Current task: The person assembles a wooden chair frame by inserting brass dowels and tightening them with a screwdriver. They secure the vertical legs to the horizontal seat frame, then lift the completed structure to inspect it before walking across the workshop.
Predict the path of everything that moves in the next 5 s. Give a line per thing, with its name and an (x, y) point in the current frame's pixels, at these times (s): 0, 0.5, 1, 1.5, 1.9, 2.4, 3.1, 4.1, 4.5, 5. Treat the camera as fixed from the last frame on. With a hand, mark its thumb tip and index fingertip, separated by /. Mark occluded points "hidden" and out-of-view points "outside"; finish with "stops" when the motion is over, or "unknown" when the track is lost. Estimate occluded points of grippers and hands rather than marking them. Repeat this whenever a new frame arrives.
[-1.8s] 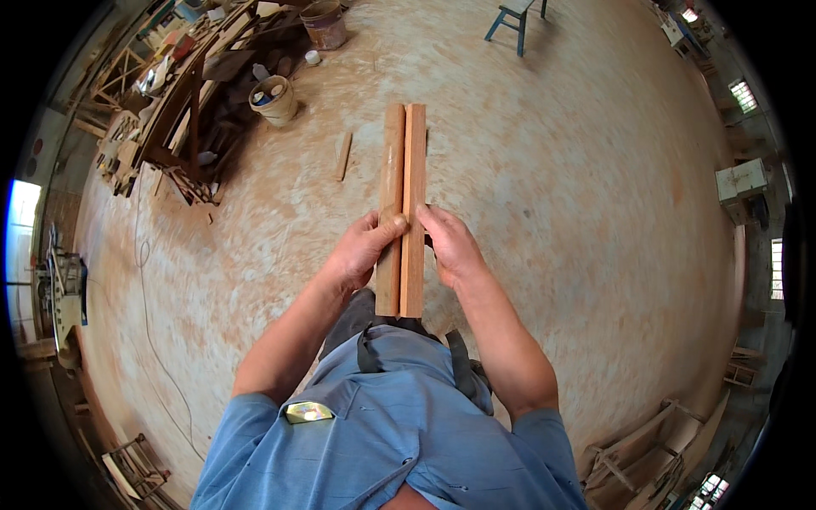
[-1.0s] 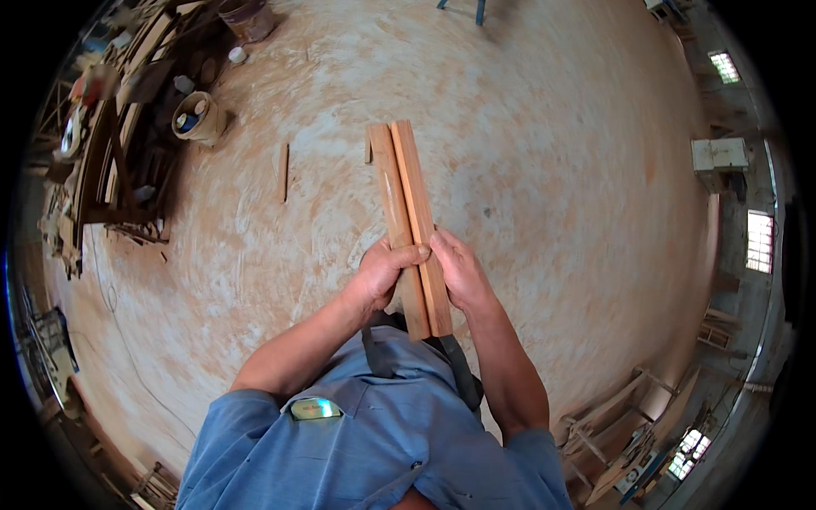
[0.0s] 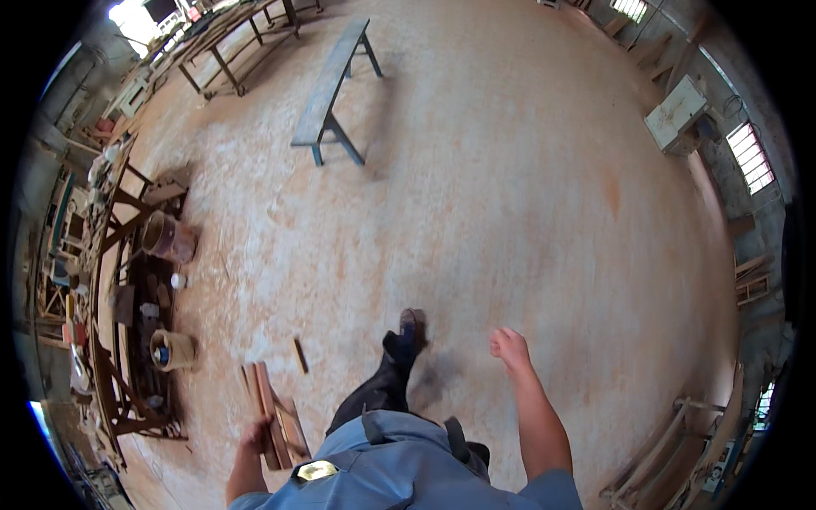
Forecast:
small folding wooden stool frame: (272, 416) (354, 293) (405, 141) (403, 117) (403, 43) (404, 22) outside outside outside outside
left hand: (270, 418)/(277, 421) (356, 295)/(361, 303) (405, 141)/(408, 151) (409, 114)/(413, 122) (404, 42)/(407, 47) (408, 22)/(410, 25) outside outside outside outside
right hand: (495, 331)/(491, 336) (547, 322)/(542, 333) (550, 119)/(546, 123) (540, 116)/(539, 116) (512, 65)/(512, 66) (479, 16)/(482, 19) outside outside outside outside

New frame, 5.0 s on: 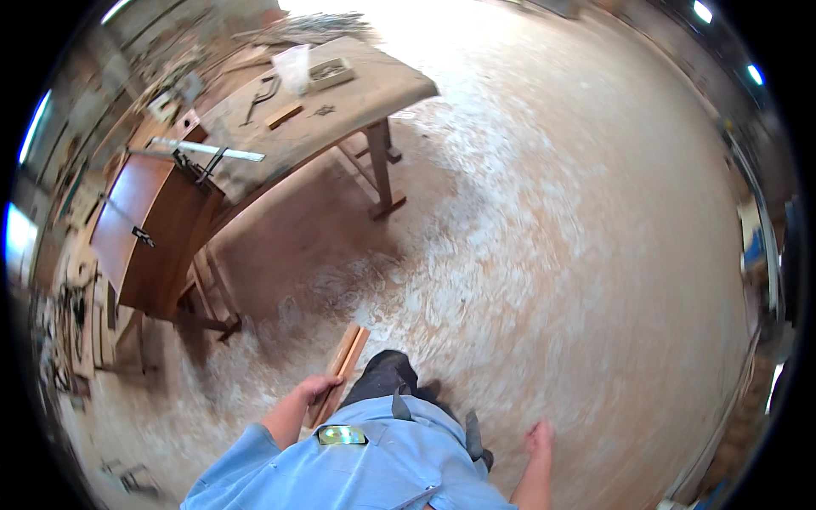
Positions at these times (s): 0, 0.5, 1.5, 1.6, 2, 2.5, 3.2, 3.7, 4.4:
small folding wooden stool frame: (338, 376) (403, 273) (442, 100) (444, 82) (426, 51) (421, 31) (401, 10) (385, 6) outside
left hand: (340, 380)/(339, 385) (409, 273)/(405, 284) (449, 100)/(455, 107) (448, 81)/(451, 90) (428, 49)/(429, 57) (423, 29)/(424, 35) (402, 8)/(404, 12) (386, 6)/(389, 7) outside
right hand: (543, 420)/(539, 424) (573, 280)/(570, 286) (539, 98)/(541, 101) (543, 108)/(544, 112) (517, 60)/(517, 61) (495, 29)/(496, 28) outside outside outside

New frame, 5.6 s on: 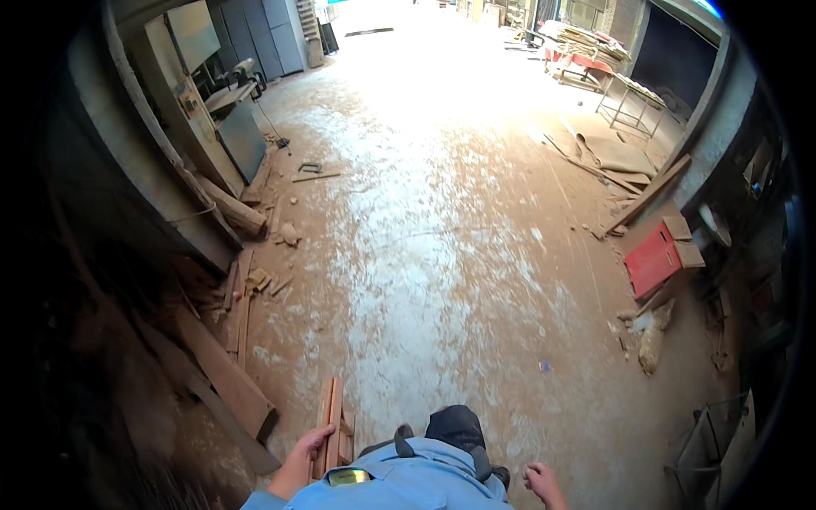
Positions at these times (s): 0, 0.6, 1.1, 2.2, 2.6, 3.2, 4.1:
small folding wooden stool frame: (333, 427) (366, 279) (386, 194) (409, 93) (413, 66) (408, 63) (408, 44)
left hand: (333, 428)/(336, 434) (369, 281)/(371, 293) (390, 194)/(392, 203) (410, 92)/(411, 97) (416, 64)/(414, 70) (410, 62)/(412, 64) (408, 43)/(410, 46)
right hand: (525, 473)/(524, 470) (532, 248)/(531, 250) (495, 165)/(492, 171) (474, 80)/(477, 85) (468, 62)/(470, 65) (452, 42)/(454, 44) (448, 35)/(449, 37)

